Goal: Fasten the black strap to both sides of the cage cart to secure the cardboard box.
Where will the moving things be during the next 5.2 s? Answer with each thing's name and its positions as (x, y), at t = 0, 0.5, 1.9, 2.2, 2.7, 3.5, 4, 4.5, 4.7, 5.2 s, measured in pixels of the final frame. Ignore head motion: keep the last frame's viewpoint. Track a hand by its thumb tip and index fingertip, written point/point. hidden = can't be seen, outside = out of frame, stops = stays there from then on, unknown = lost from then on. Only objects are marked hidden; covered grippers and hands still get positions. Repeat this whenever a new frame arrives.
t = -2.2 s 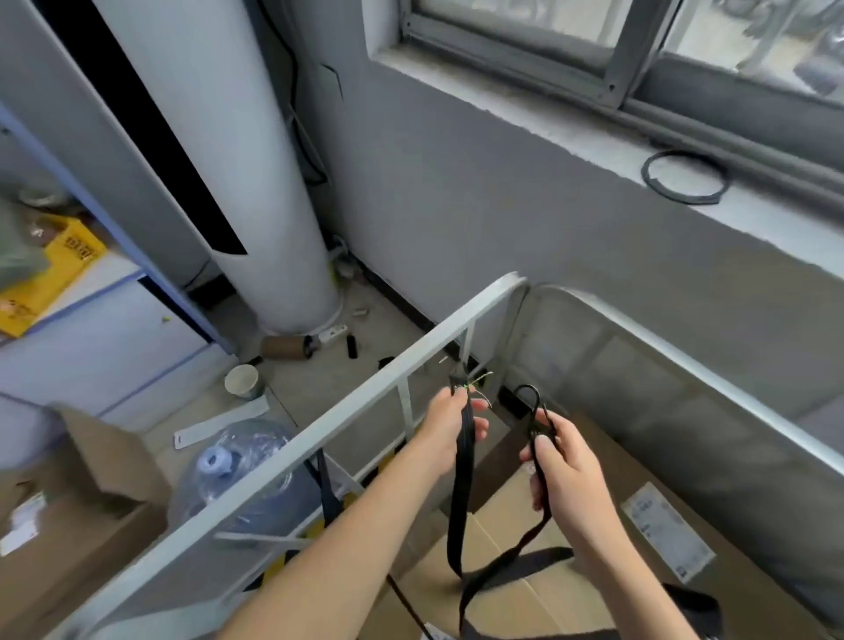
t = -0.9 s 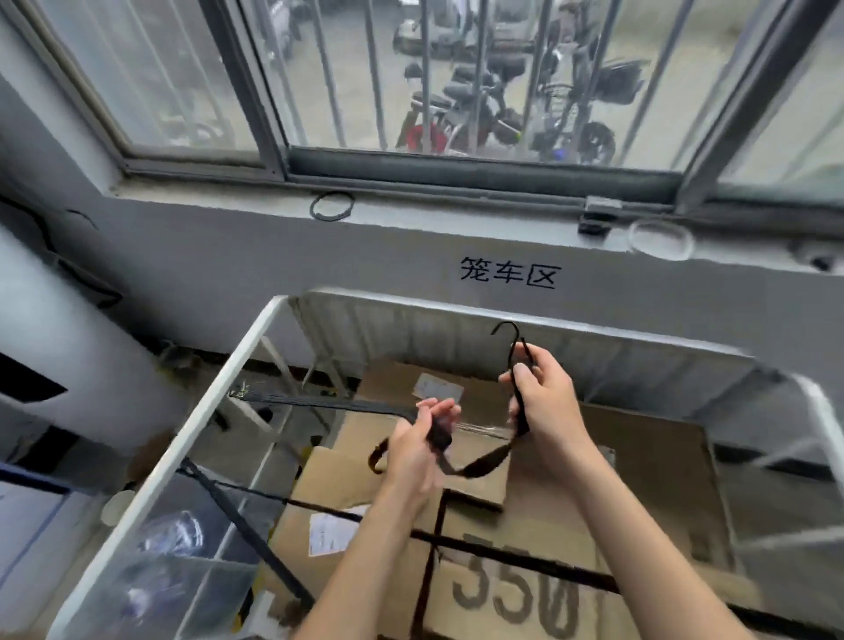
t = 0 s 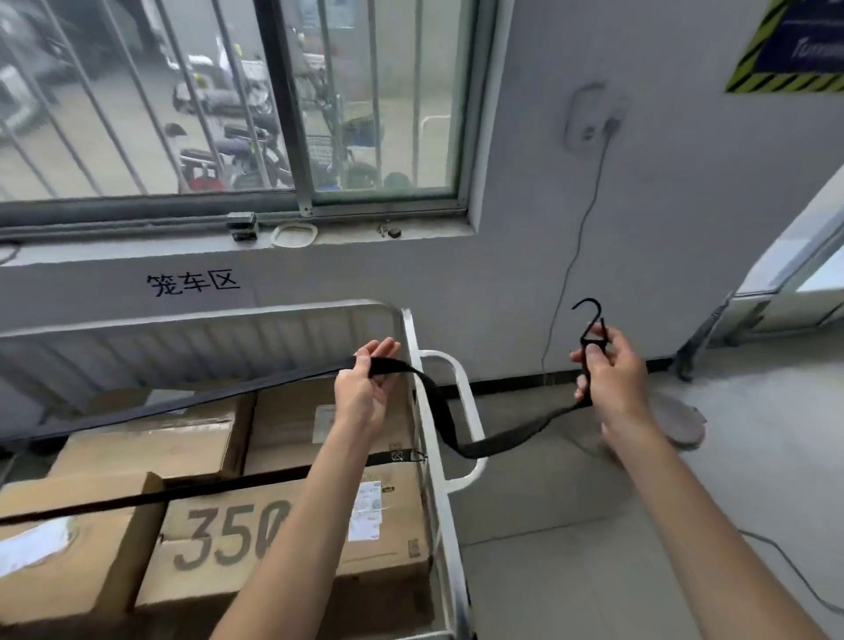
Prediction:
black strap with metal hooks: (376, 366) (479, 400) (401, 380) (421, 378) (432, 368) (428, 377) (412, 378) (428, 390) (427, 390) (416, 396)
left hand: (363, 354)/(379, 346) (464, 381)/(480, 376) (409, 373)/(416, 368) (436, 369)/(440, 365) (444, 360)/(454, 359) (454, 362)/(460, 362) (440, 363)/(447, 358) (447, 369)/(443, 378) (443, 374)/(437, 381) (435, 382)/(429, 387)
right hand: (592, 350)/(588, 332) (597, 344)/(585, 331) (441, 325)/(442, 321) (446, 344)/(445, 343) (446, 354)/(443, 353) (396, 328)/(383, 333) (367, 346)/(361, 356) (373, 367)/(372, 378) (389, 373)/(390, 383) (408, 371)/(410, 377)

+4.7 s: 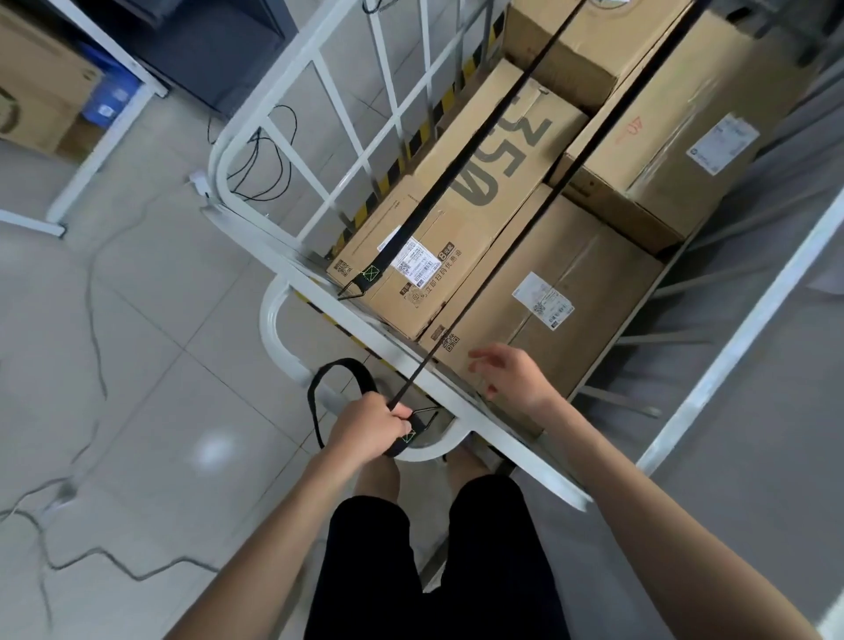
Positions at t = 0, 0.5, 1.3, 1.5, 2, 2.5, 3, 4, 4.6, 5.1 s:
black strap with metal hooks: (409, 383) (421, 367) (421, 366) (422, 364) (445, 362) (452, 340) (403, 366) (287, 574) hidden hidden
left hand: (405, 423)/(411, 409) (408, 405)/(416, 396) (413, 405)/(419, 396) (416, 405)/(421, 399) (428, 406)/(439, 416) (447, 368)/(446, 413) (436, 377)/(435, 387) (436, 442)/(460, 429) outside outside
right hand: (482, 365)/(471, 356) (466, 395)/(458, 391) (453, 377)/(449, 379) (459, 374)/(450, 379) (546, 309)/(533, 305) (595, 295)/(576, 294) (550, 516)/(539, 538) unknown

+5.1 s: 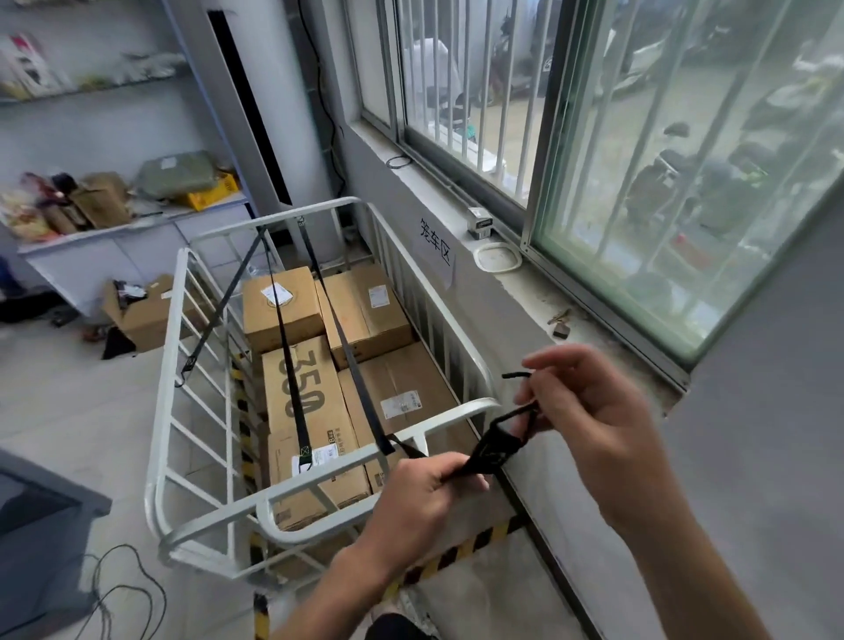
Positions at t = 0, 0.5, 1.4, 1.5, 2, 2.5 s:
black strap with metal hooks: (377, 433) (341, 302) (377, 303) (379, 308) (391, 311) (397, 314)
left hand: (483, 475)/(493, 480) (417, 324)/(428, 323) (382, 289)/(383, 295) (385, 289)/(384, 293) (386, 281)/(385, 282) (390, 295)/(396, 297)
right hand: (540, 377)/(528, 370) (400, 249)/(405, 240) (383, 271)/(378, 271) (387, 274)/(382, 277) (396, 267)/(389, 268) (394, 289)/(393, 289)

